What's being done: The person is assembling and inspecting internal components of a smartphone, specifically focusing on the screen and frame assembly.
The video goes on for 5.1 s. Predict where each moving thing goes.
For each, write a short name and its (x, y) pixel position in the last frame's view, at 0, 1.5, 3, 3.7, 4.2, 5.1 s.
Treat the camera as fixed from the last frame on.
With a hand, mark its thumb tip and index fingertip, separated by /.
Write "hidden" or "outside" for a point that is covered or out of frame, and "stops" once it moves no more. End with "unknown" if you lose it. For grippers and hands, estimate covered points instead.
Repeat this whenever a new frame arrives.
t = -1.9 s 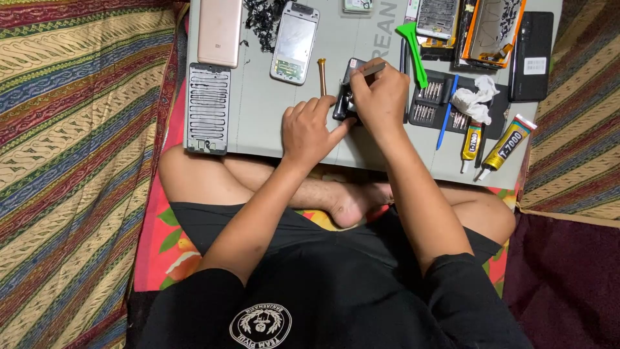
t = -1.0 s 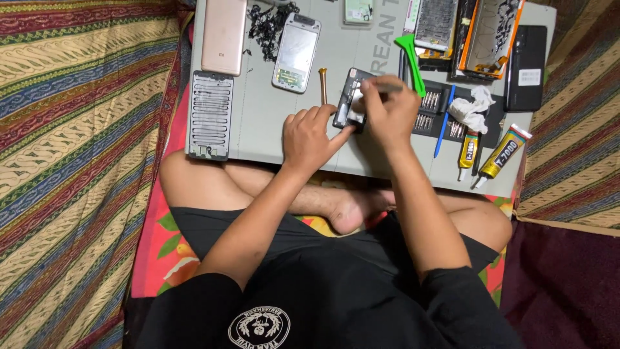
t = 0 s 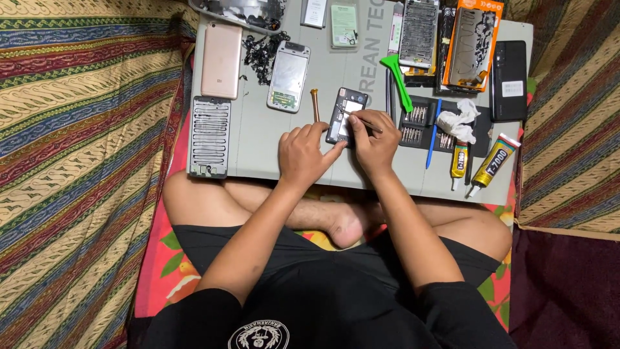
metal tweezers: (366, 122) (363, 121) (318, 87) (316, 87) (329, 78) (319, 75)
right hand: (352, 115)/(352, 115) (351, 115)/(351, 116) (312, 87)/(311, 84) (314, 89)/(312, 85) (319, 79)/(320, 76) (316, 79)/(313, 73)

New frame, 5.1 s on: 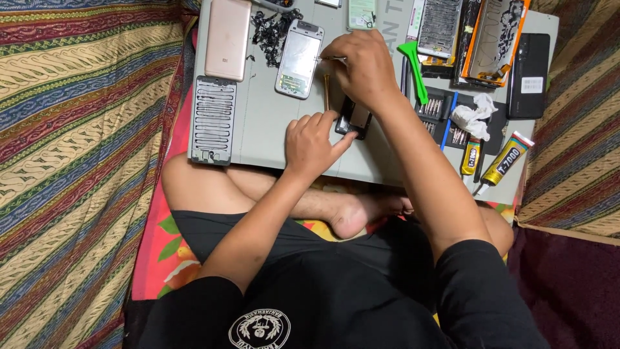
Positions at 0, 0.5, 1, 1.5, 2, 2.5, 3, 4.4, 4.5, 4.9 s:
metal tweezers: (332, 59) (402, 99) (391, 111) (390, 111) (392, 110) (349, 75) (332, 78) (371, 124) stops
right hand: (329, 63)/(327, 57) (393, 94)/(391, 95) (382, 106)/(382, 106) (382, 107)/(380, 107) (383, 105)/(381, 106) (340, 79)/(340, 67) (329, 78)/(324, 70) (362, 121)/(363, 118) stops

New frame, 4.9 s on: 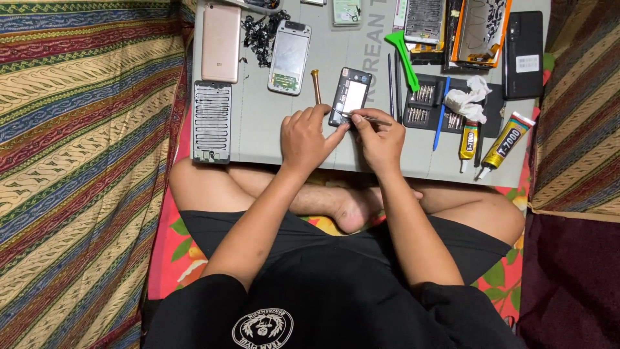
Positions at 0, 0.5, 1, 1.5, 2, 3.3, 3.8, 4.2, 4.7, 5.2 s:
metal tweezers: (363, 117) (364, 118) (368, 118) (368, 117) (390, 112) (385, 72) (384, 77) stops
gold precision screwdriver: (316, 89) (316, 89) (316, 89) (316, 89) (316, 89) (316, 89) (311, 94) (310, 101) (307, 102) (320, 93)
left hand: (345, 124)/(328, 111) (345, 124)/(327, 110) (345, 122)/(330, 109) (345, 121)/(330, 108) (347, 122)/(329, 102) (345, 123)/(331, 108) (324, 111)/(314, 98) (314, 114)/(311, 100) (314, 111)/(306, 99) (313, 108)/(309, 99)
right hand: (354, 115)/(355, 112) (354, 117)/(356, 113) (359, 116)/(361, 111) (360, 114)/(362, 111) (379, 109)/(380, 103) (368, 111)/(382, 89) (377, 111)/(386, 94) (313, 193)/(324, 184) (300, 167)/(327, 169) (318, 198)/(313, 189)

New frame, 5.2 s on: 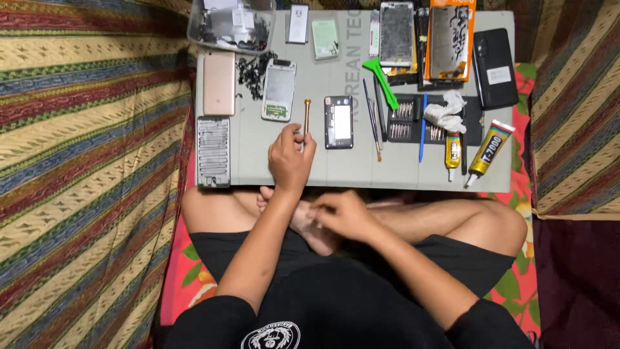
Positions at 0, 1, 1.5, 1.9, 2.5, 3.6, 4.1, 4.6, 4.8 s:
gold precision screwdriver: (306, 122) (351, 134) (368, 108) (358, 91) (355, 94) (339, 96) hidden hidden hidden
left hand: (305, 136)/(300, 128) (333, 152)/(326, 140) (341, 148)/(324, 118) (345, 153)/(334, 124) (344, 152)/(334, 125) (339, 152)/(330, 124) stops
right hand: (317, 218)/(312, 210) (351, 134)/(348, 136) (360, 109)/(357, 107) (352, 94)/(350, 95) (349, 96)/(349, 96) (331, 89)/(356, 86) (326, 85)/(350, 87) (331, 92)/(352, 89) (330, 82)/(345, 75)

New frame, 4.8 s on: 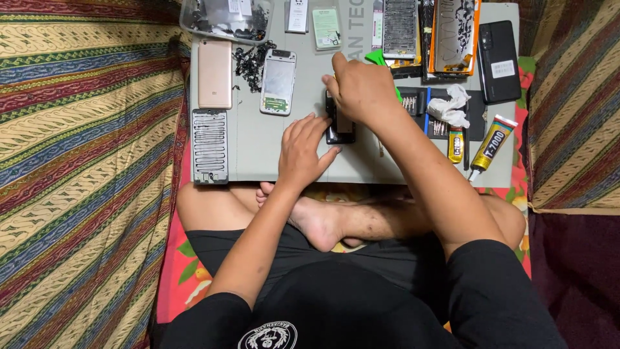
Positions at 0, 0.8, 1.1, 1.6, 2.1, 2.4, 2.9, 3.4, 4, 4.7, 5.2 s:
right hand: (329, 74)/(345, 67) (334, 85)/(356, 81) (330, 84)/(350, 80) (336, 90)/(346, 83) (335, 89)/(355, 88) (343, 91)/(352, 85) (335, 88)/(345, 80) (341, 85)/(340, 81) (335, 91)/(330, 84) (336, 93)/(329, 82) (340, 97)/(331, 81)

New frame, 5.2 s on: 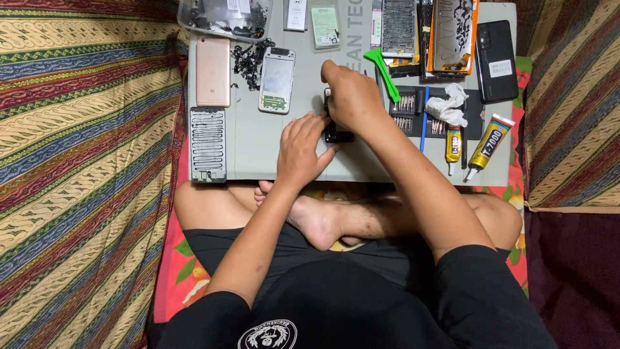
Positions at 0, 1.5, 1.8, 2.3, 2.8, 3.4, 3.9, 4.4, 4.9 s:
black smartphone with open back: (336, 124) (338, 115) stops
left hand: (333, 147)/(325, 119) (336, 145)/(328, 119) (336, 145)/(327, 119) (354, 130)/(354, 96) (359, 128)/(354, 97) (360, 126)/(352, 104) stops
right hand: (339, 95)/(330, 78) (371, 100)/(369, 85) (370, 99)/(369, 86) (371, 103)/(368, 86) (368, 102)/(366, 89) (370, 100)/(370, 88) (374, 100)/(378, 88) (371, 99)/(374, 87) (369, 101)/(371, 89)

